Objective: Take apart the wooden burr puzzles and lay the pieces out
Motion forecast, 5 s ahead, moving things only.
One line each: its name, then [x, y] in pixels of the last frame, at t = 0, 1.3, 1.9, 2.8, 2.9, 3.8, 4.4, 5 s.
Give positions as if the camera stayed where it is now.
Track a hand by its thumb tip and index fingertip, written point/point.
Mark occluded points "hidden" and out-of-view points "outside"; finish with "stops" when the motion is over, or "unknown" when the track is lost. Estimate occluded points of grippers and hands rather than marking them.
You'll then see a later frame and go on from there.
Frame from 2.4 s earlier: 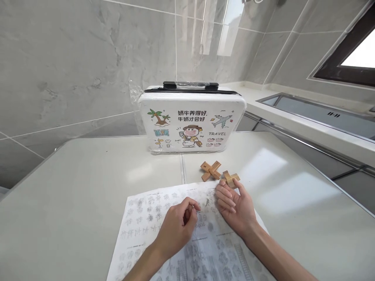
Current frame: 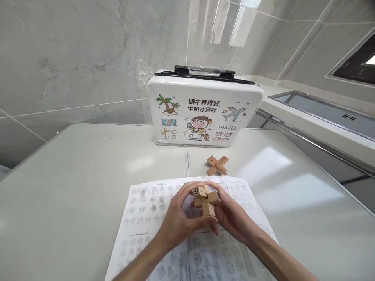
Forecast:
light wooden block burr puzzle: [206, 201] [195, 188] [204, 195] [199, 199] [199, 199] [204, 208] [157, 189] [140, 185]
left hand: [218, 219]/[207, 185] [203, 197]/[198, 183] [209, 207]/[199, 182] [195, 212]/[196, 186] [196, 213]/[197, 186] [208, 220]/[213, 190] [164, 195]/[157, 171] [149, 191]/[138, 168]
right hand: [217, 189]/[202, 183] [200, 208]/[200, 189] [215, 195]/[207, 194] [210, 190]/[214, 204] [210, 190]/[208, 199] [208, 191]/[206, 193] [210, 192]/[208, 195] [208, 194]/[207, 194]

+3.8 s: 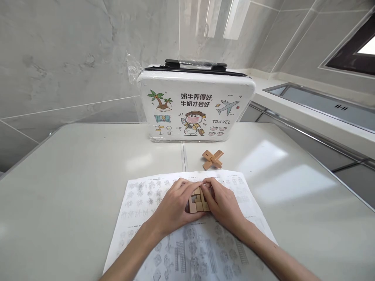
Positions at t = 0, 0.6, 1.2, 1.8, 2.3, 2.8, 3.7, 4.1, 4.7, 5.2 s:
light wooden block burr puzzle: [199, 201] [152, 185] [135, 182] stops
brown wooden slat with side notch: [213, 159] [213, 159] [213, 159] [213, 159] [213, 159] [214, 160] [203, 193] [200, 187] stops
brown wooden slat with center slot: [213, 159] [213, 159] [213, 159] [213, 159] [213, 159] [215, 160] [201, 199] [198, 192] stops
brown wooden slat with side notch: [213, 159] [213, 159] [213, 159] [213, 159] [213, 159] [215, 160] [201, 197] [197, 190] stops
left hand: [204, 213]/[208, 184] [160, 191]/[152, 168] [145, 188]/[133, 166] [191, 190]/[193, 178] [199, 191]/[199, 195] [201, 194]/[200, 196] [212, 231]/[205, 179] [211, 215]/[198, 173] [209, 212]/[197, 173] [197, 188]/[202, 187]
right hand: [203, 185]/[202, 188] [205, 186]/[204, 189] [204, 188]/[203, 188] [202, 188]/[203, 192] [221, 164]/[217, 169] [217, 165]/[221, 169] [213, 198]/[226, 202] [205, 186]/[206, 198] [205, 185]/[199, 190] [205, 186]/[200, 192]

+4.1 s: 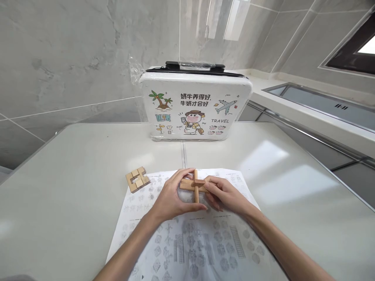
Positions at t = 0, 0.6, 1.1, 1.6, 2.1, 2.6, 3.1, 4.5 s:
left hand: [208, 209]/[196, 170] [207, 206]/[195, 170] [195, 184]/[200, 183] [200, 189]/[195, 170] [202, 203]/[195, 168] [198, 207]/[194, 171] [197, 210]/[195, 170] [206, 209]/[195, 173]
right hand: [203, 182]/[204, 194] [203, 181]/[198, 186] [203, 182]/[199, 188] [205, 180]/[202, 184] [206, 186]/[204, 185] [206, 187]/[204, 188] [207, 189]/[205, 188] [203, 188]/[202, 190]

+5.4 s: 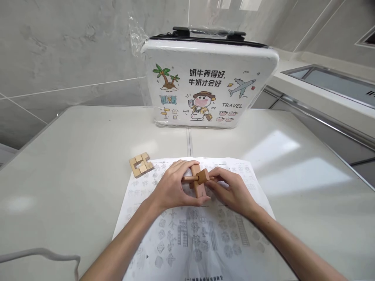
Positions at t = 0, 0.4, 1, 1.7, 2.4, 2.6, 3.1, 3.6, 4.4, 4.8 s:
brown wooden slat with side notch: [202, 176] [201, 178] [206, 160] [203, 160] [203, 171] [203, 176] [190, 161] [176, 169] [172, 174] [175, 177]
brown wooden slat with center slot: [199, 183] [199, 186] [210, 166] [209, 166] [204, 165] [204, 166] [196, 181] [207, 165] [206, 166] [203, 173]
brown wooden slat with side notch: [197, 179] [198, 180] [215, 171] [212, 172] [207, 166] [207, 168] [204, 182] [210, 165] [210, 167] [207, 174]
left hand: [209, 200]/[202, 166] [211, 204]/[202, 167] [202, 168]/[200, 160] [197, 166]/[199, 161] [195, 164]/[195, 153] [208, 189]/[195, 151] [195, 174]/[186, 141] [175, 182]/[176, 152] [169, 187]/[172, 158] [185, 184]/[181, 157]
right hand: [208, 181]/[206, 183] [207, 183]/[205, 184] [213, 170]/[211, 173] [211, 173]/[212, 176] [216, 171]/[215, 174] [216, 173]/[215, 176] [209, 180]/[209, 185] [220, 165]/[220, 171] [221, 167]/[221, 172] [219, 173]/[218, 178]

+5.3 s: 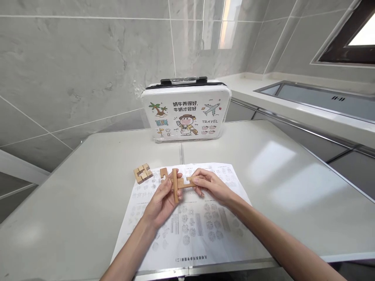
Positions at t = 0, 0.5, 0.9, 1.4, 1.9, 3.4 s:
light wooden block burr puzzle: [142, 173] [142, 173] [142, 173] [142, 173] [142, 173] [138, 180]
brown wooden slat with center slot: [175, 186] [167, 193] [159, 182] [174, 177] [174, 179] [159, 181]
brown wooden slat with side notch: [184, 183] [180, 190] [186, 172] [190, 172] [186, 175] [165, 177]
left hand: [173, 180]/[176, 168] [169, 186]/[171, 177] [162, 176]/[162, 178] [175, 170]/[171, 168] [174, 171]/[172, 170] [143, 177]/[144, 170]
right hand: [192, 179]/[194, 184] [190, 188]/[192, 191] [192, 172]/[195, 176] [196, 173]/[196, 175] [191, 176]/[191, 177] [165, 183]/[169, 181]

